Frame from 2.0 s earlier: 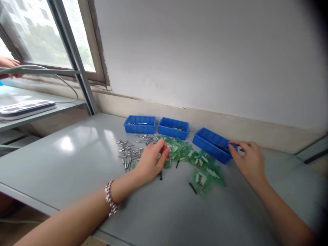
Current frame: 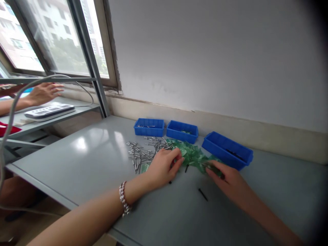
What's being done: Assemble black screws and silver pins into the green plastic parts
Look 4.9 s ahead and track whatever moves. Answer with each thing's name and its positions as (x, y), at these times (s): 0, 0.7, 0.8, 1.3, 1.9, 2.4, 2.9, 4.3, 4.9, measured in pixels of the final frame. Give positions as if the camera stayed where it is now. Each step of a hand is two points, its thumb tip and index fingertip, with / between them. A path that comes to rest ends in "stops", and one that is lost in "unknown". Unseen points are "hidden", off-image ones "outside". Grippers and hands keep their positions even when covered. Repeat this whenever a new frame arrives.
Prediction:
small green plastic bag of parts: (211, 169) (193, 173) (193, 173) (193, 174) (193, 172) (194, 173) (194, 170) (193, 172) (204, 161)
left hand: (182, 159)/(178, 164) (191, 177)/(186, 177) (190, 177)/(185, 178) (190, 178)/(181, 177) (191, 177)/(184, 176) (191, 179)/(184, 177) (189, 169)/(186, 168) (188, 169)/(183, 158) (180, 155)/(176, 156)
right hand: (206, 169)/(200, 166) (195, 175)/(192, 168) (195, 176)/(193, 171) (193, 178)/(191, 174) (194, 175)/(194, 175) (196, 177)/(195, 177) (202, 174)/(200, 174) (203, 171)/(195, 169) (202, 157)/(197, 154)

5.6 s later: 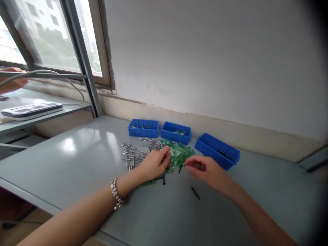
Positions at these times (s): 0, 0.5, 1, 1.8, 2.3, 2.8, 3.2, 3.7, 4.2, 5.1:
black screw: (195, 193) (193, 192) (192, 191) (184, 175) (185, 173) (185, 175) (186, 175) (185, 174) (183, 172) (182, 177)
left hand: (170, 158)/(169, 161) (180, 177)/(180, 177) (180, 176)/(179, 176) (181, 178)/(182, 176) (183, 176)/(183, 173) (185, 179)/(187, 175) (184, 179)/(189, 174) (182, 176)/(186, 173) (178, 172)/(182, 171) (178, 176)/(181, 175)
right hand: (188, 166)/(184, 166) (194, 188)/(184, 184) (200, 194)/(188, 188) (191, 179)/(183, 173) (188, 175)/(183, 174) (187, 176)/(181, 177) (188, 177)/(180, 177) (187, 174)/(181, 175) (188, 174)/(184, 176) (185, 178)/(180, 180)

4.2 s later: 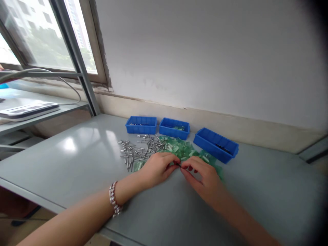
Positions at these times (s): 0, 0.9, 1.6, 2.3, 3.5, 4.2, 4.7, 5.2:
silver pin: hidden hidden hidden (146, 138) (176, 165) (177, 166) (178, 168) (178, 170)
left hand: (176, 166)/(180, 165) (175, 170)/(179, 170) (134, 146)/(139, 144) (147, 144)/(148, 142) (175, 166)/(178, 166) (174, 168)/(176, 167) (175, 170)/(177, 168) (173, 171)/(176, 169)
right hand: (185, 169)/(181, 171) (182, 172)/(178, 174) (230, 146)/(227, 144) (212, 149)/(208, 148) (185, 168)/(182, 172) (185, 167)/(181, 170) (186, 170)/(182, 172) (185, 170)/(183, 174)

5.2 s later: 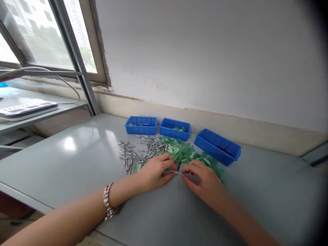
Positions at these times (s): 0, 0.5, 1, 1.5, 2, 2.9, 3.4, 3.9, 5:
silver pin: (179, 173) (179, 173) (178, 172) (178, 171) (178, 171) (178, 170) (178, 169) (135, 115) (127, 123)
left hand: (174, 174)/(176, 172) (174, 174)/(176, 172) (174, 173)/(175, 172) (173, 172)/(176, 171) (173, 172)/(176, 170) (174, 171)/(176, 169) (175, 171)/(176, 169) (133, 120)/(132, 123) (125, 122)/(124, 122)
right hand: (185, 173)/(184, 177) (186, 174)/(183, 176) (186, 174)/(184, 177) (186, 173)/(183, 176) (186, 172)/(183, 175) (186, 172)/(181, 174) (185, 171)/(181, 173) (189, 169)/(184, 156) (186, 171)/(181, 160)

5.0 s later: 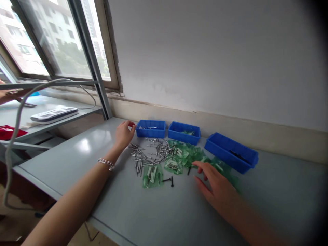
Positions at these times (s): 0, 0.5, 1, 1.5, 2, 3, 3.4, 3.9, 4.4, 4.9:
silver pin: hidden hidden hidden (178, 158) (187, 172) stops
left hand: (136, 126)/(134, 126) (150, 151)/(150, 150) (147, 146)/(147, 147) (178, 159)/(177, 160) (183, 171)/(185, 171) (186, 175)/(185, 173) (186, 175)/(186, 174) (186, 177)/(186, 175) (184, 174)/(185, 174) (183, 175)/(184, 175)
right hand: (197, 176)/(192, 164) (197, 177)/(191, 169) (198, 177)/(190, 170) (197, 176)/(193, 167) (196, 176)/(191, 177) stops

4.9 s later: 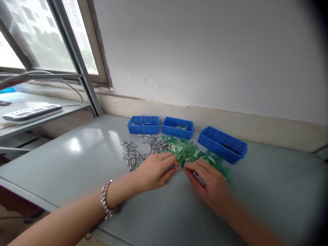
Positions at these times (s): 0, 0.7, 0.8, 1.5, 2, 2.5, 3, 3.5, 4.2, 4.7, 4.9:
silver pin: (180, 168) (153, 134) (143, 122) (128, 117) hidden hidden hidden hidden hidden hidden hidden
silver pin: hidden hidden hidden hidden hidden hidden hidden hidden (169, 150) (184, 162) (185, 162)
left hand: (176, 169)/(177, 169) (155, 135)/(155, 134) (141, 122)/(141, 122) (125, 115)/(126, 113) (128, 118)/(129, 115) (127, 112)/(128, 110) (147, 148)/(150, 151) (141, 154)/(144, 155) (172, 153)/(171, 152) (185, 164)/(184, 163) (186, 165)/(184, 162)
right hand: (189, 171)/(184, 171) (189, 169)/(185, 159) (189, 170)/(185, 160) (189, 170)/(184, 160) (189, 172)/(183, 161) (188, 172)/(183, 161) (189, 172)/(182, 164) (188, 173)/(182, 168) (189, 169)/(184, 161) (191, 166)/(188, 161) (191, 166)/(188, 164)

